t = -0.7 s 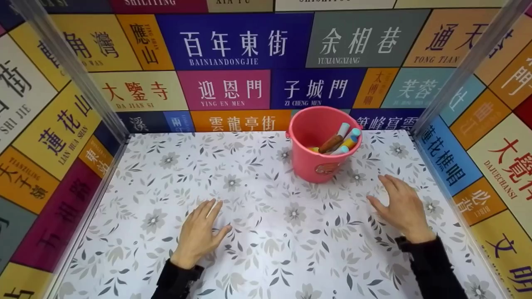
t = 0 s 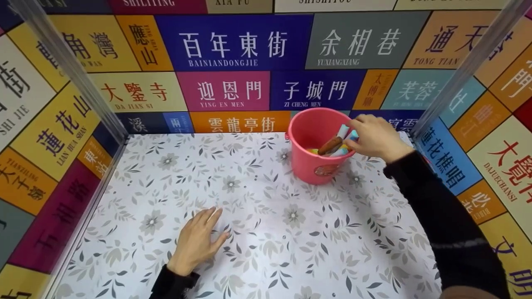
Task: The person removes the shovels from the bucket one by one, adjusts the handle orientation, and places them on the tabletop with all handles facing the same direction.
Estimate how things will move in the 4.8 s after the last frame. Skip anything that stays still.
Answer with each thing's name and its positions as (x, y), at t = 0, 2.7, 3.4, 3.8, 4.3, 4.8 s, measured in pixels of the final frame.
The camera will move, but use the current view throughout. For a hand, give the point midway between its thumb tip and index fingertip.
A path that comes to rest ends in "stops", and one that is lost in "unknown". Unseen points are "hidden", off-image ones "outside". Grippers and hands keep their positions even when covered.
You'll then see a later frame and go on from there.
yellow shovel with wooden handle: (323, 149) (315, 150) (322, 151) (328, 147) (338, 147) (347, 145)
left hand: (230, 216) (220, 230) (221, 228) (227, 223) (228, 223) (234, 219)
right hand: (351, 132) (325, 141) (334, 143) (340, 144) (351, 139) (367, 137)

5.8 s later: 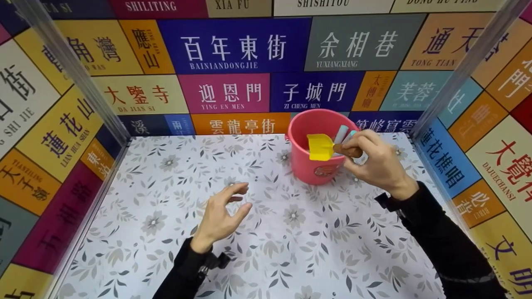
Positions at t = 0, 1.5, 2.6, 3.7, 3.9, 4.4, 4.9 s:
yellow shovel with wooden handle: (334, 149) (275, 199) (249, 191) (166, 217) (161, 217) (158, 215) (157, 214)
left hand: (254, 190) (283, 196) (260, 191) (174, 220) (169, 220) (165, 216) (162, 220)
right hand: (352, 149) (286, 213) (299, 199) (357, 211) (359, 215) (357, 220) (354, 218)

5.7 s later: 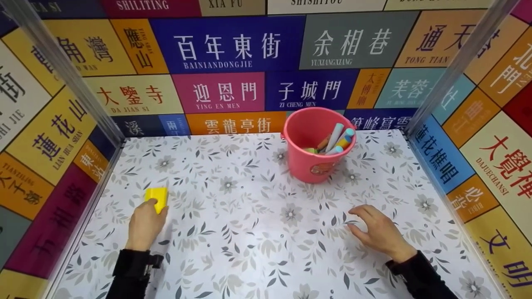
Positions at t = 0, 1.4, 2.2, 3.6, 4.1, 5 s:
left hand: (168, 202) (229, 224) (230, 228) stops
right hand: (352, 213) (354, 142) (328, 146) unknown

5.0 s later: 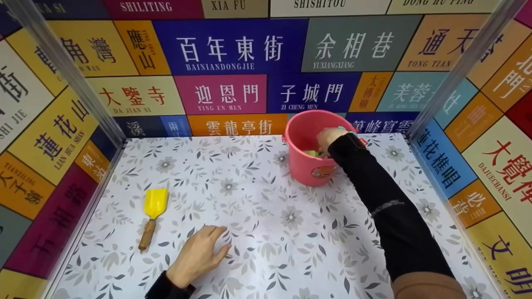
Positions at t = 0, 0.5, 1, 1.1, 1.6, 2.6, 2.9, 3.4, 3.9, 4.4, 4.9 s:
light blue shovel: hidden (334, 148) (337, 145) (338, 145) (337, 154) (324, 173) (309, 181) (280, 194) (272, 195) (271, 194) (266, 193)
left hand: (233, 234) (233, 233) (230, 230) (230, 229) (230, 227) (243, 211) (255, 202) (260, 189) (257, 187) (255, 187) (252, 175)
right hand: (330, 149) (343, 142) (360, 141) (361, 142) (362, 156) (347, 178) (329, 186) (299, 199) (293, 201) (291, 203) (289, 209)

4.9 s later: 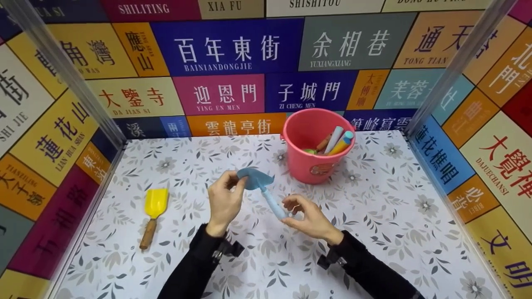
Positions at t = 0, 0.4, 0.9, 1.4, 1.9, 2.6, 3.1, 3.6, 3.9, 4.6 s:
light blue shovel: (265, 191) (268, 192) (270, 193) (270, 192) (274, 191) (269, 194) (268, 197) (266, 199) (255, 196) (212, 189)
left hand: (251, 173) (257, 172) (263, 172) (261, 172) (261, 185) (278, 196) (277, 196) (275, 197) (264, 196) (219, 192)
right hand: (288, 207) (282, 208) (280, 215) (281, 214) (282, 210) (276, 212) (275, 213) (280, 213) (290, 215) (304, 217)

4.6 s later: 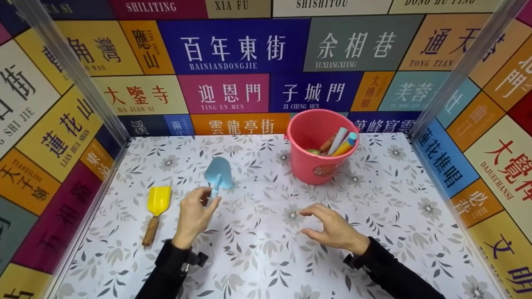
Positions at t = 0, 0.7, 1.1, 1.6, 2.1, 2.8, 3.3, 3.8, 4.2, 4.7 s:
light blue shovel: (215, 188) (191, 198) (187, 203) (186, 208) stops
left hand: (222, 191) (198, 201) (195, 207) (193, 212) (194, 212) (193, 211) (195, 203) (229, 203) (246, 213) (251, 217)
right hand: (306, 218) (316, 222) (320, 223) (322, 222) (321, 223) (322, 223) (322, 223) (322, 221) (322, 220) (331, 193)

